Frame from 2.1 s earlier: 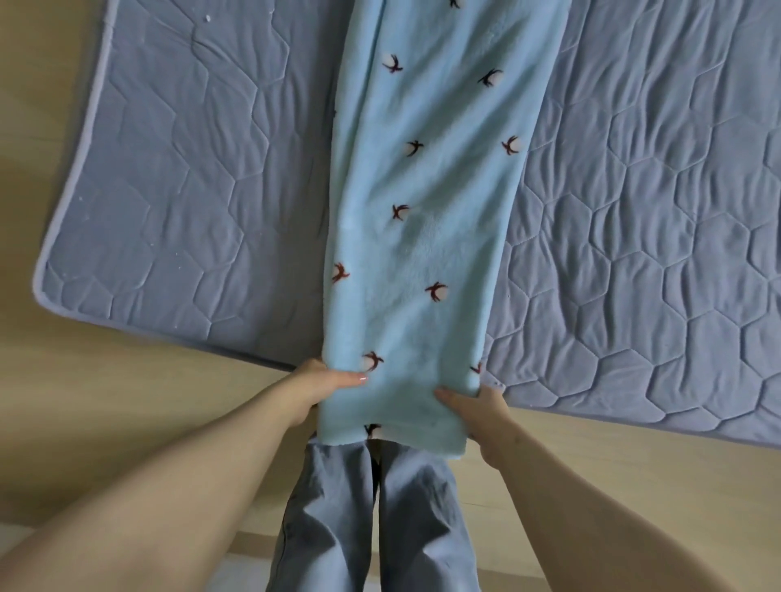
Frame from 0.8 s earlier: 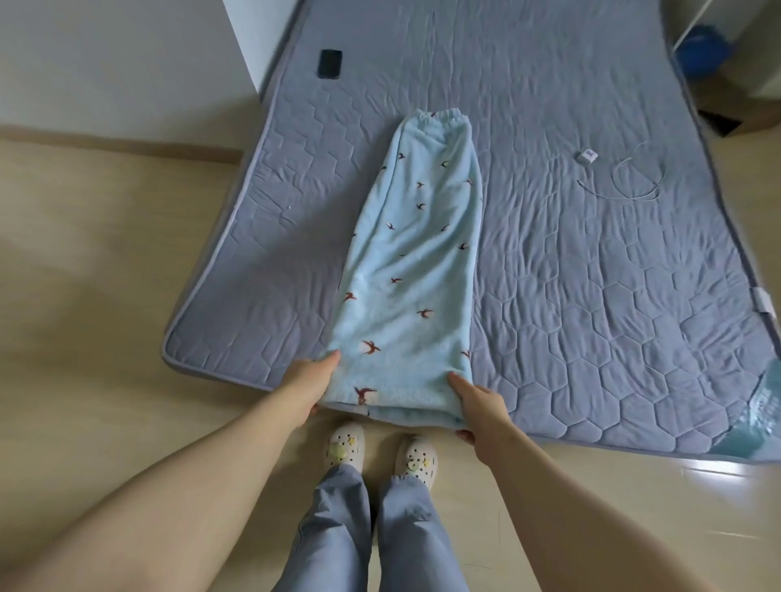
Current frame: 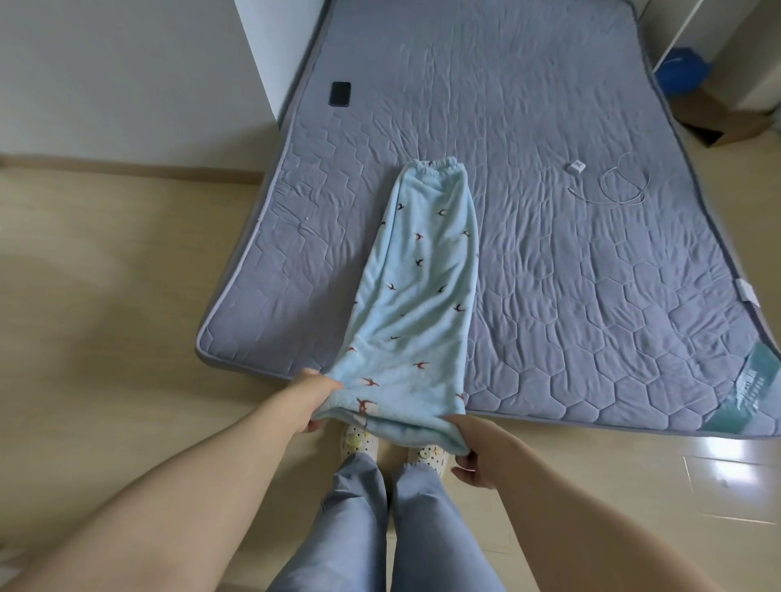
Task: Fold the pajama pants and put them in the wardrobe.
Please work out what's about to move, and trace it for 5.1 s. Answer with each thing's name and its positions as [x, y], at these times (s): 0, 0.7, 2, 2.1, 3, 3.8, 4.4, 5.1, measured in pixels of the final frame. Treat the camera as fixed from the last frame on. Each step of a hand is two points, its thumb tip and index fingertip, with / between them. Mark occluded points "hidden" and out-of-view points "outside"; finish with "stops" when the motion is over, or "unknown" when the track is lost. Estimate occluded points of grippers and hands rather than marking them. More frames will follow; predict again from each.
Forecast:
light blue patterned pajama pants: [415, 293] [421, 212] [419, 253] [418, 272] [418, 315] [423, 305] [430, 278] [428, 296]
left hand: [339, 387]/[332, 381] [391, 144]/[401, 147] [384, 307]/[373, 313] [381, 328]/[368, 335] [375, 291]/[369, 281] [400, 274]/[369, 271] [424, 267]/[424, 246] [408, 286]/[388, 287]
right hand: [434, 427]/[442, 436] [474, 170]/[466, 177] [440, 310]/[450, 318] [438, 335]/[450, 343] [464, 321]/[464, 330] [450, 291]/[479, 296] [444, 271]/[452, 249] [447, 288]/[480, 288]

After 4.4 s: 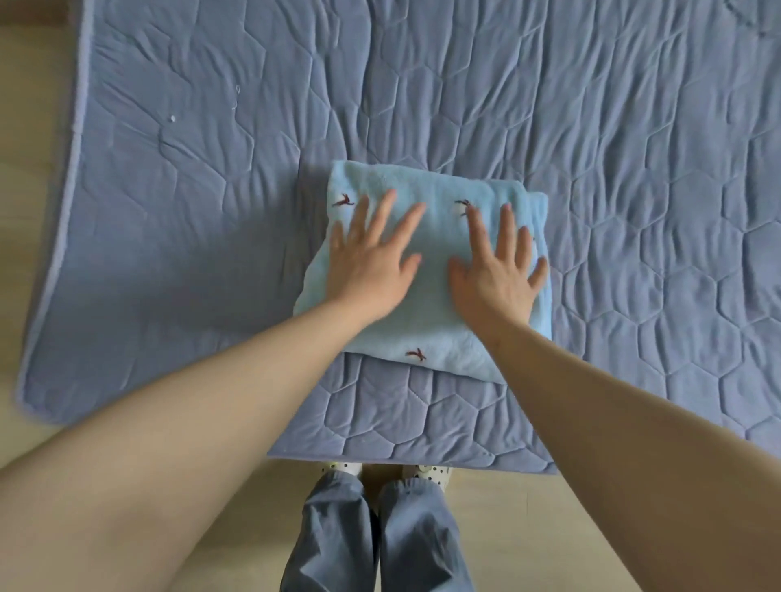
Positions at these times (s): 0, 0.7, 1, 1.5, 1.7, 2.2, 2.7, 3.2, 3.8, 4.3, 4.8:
light blue patterned pajama pants: [430, 271] [425, 279] [414, 312] [282, 369] outside hidden hidden hidden hidden hidden hidden
left hand: [416, 249]/[415, 195] [386, 269]/[350, 261] [371, 306]/[369, 322] [186, 336]/[218, 344] outside unknown
right hand: [458, 254]/[477, 200] [461, 269]/[524, 256] [466, 306]/[479, 321] [396, 345]/[382, 357] [131, 296]/[224, 282] unknown

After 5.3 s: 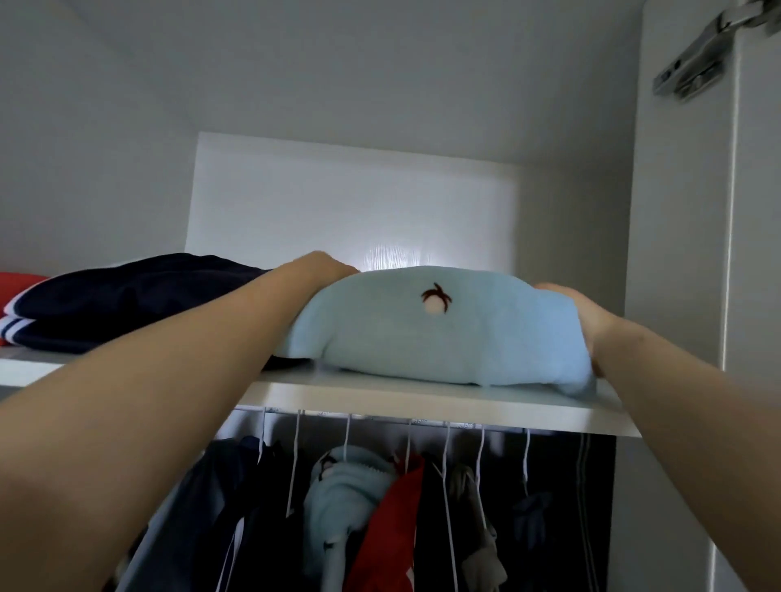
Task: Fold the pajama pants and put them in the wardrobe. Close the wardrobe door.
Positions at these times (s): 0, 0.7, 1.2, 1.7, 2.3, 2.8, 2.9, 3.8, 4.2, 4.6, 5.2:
light blue patterned pajama pants: [439, 327] [436, 328] [410, 327] [407, 326] [415, 330] stops
white left wardrobe door: outside outside outside outside outside outside outside outside outside outside [94, 408]
left hand: [356, 281]/[345, 283] [416, 335]/[421, 291] [384, 299]/[368, 287] [341, 332]/[332, 300] outside unknown
right hand: [523, 306]/[509, 317] [455, 297]/[466, 291] [445, 299]/[454, 292] [464, 347]/[472, 312] unknown

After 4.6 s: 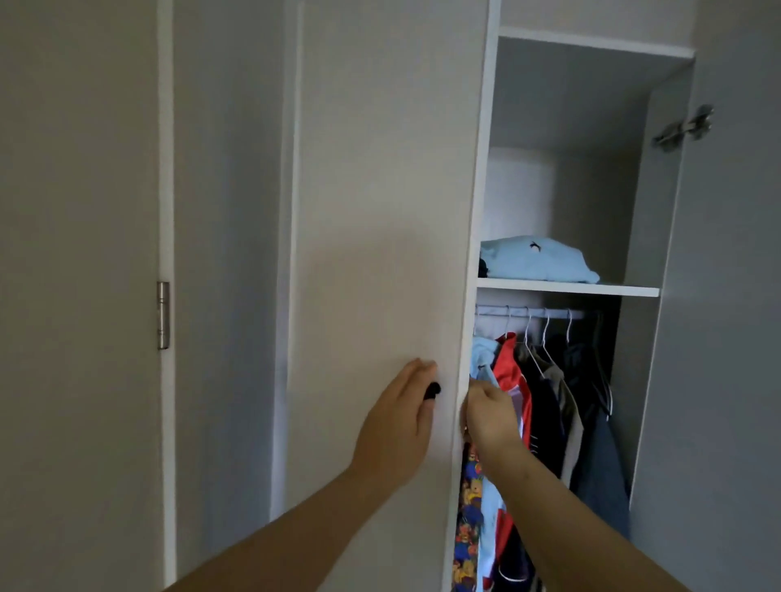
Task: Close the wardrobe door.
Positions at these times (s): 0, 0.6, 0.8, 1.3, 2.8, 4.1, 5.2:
white left wardrobe door: [381, 323] [383, 304] [376, 306] [374, 302] [379, 310] stops
white right wardrobe door: [720, 342] [720, 342] [720, 342] [720, 342] outside [609, 318] [576, 316]
left hand: [426, 392]/[433, 355] [451, 401]/[461, 355] [451, 399]/[455, 350] [458, 372]/[462, 330] outside [505, 319]/[494, 294] [485, 358]/[474, 306]
right hand: [468, 389]/[452, 395] [494, 349]/[487, 351] [487, 345]/[480, 346] [484, 356]/[476, 351] outside [556, 361]/[551, 362] [508, 336]/[497, 337]

